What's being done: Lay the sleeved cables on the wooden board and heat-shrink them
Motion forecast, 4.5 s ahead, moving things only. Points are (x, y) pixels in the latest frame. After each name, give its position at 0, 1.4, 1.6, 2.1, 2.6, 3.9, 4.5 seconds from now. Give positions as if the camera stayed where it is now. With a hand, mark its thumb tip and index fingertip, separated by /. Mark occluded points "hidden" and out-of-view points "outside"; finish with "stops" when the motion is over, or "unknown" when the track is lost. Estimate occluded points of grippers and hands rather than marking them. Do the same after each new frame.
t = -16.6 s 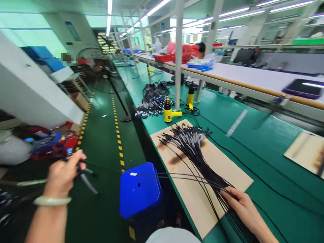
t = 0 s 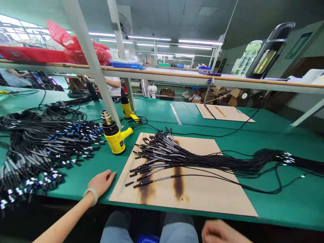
bundle of black cables with grey sleeves: (190, 159) hidden (176, 157) (180, 155) (186, 156) (184, 157) (182, 159)

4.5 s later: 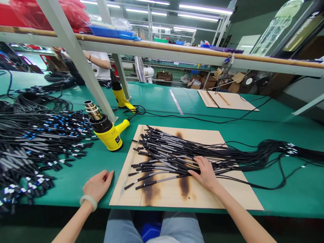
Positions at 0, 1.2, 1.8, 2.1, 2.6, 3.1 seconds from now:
right hand: (189, 169)/(192, 160) (172, 160)/(170, 156) (166, 171)/(167, 175) (165, 175)/(167, 172) (158, 177)/(154, 161) (155, 170)/(153, 150)

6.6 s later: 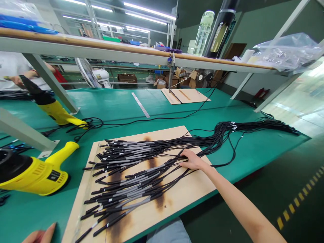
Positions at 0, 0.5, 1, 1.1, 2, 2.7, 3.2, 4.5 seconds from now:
right hand: (181, 164)/(181, 157) (179, 171)/(179, 162) (179, 172)/(177, 162) (180, 171)/(178, 164) (182, 168)/(178, 167) (184, 170)/(181, 171) stops

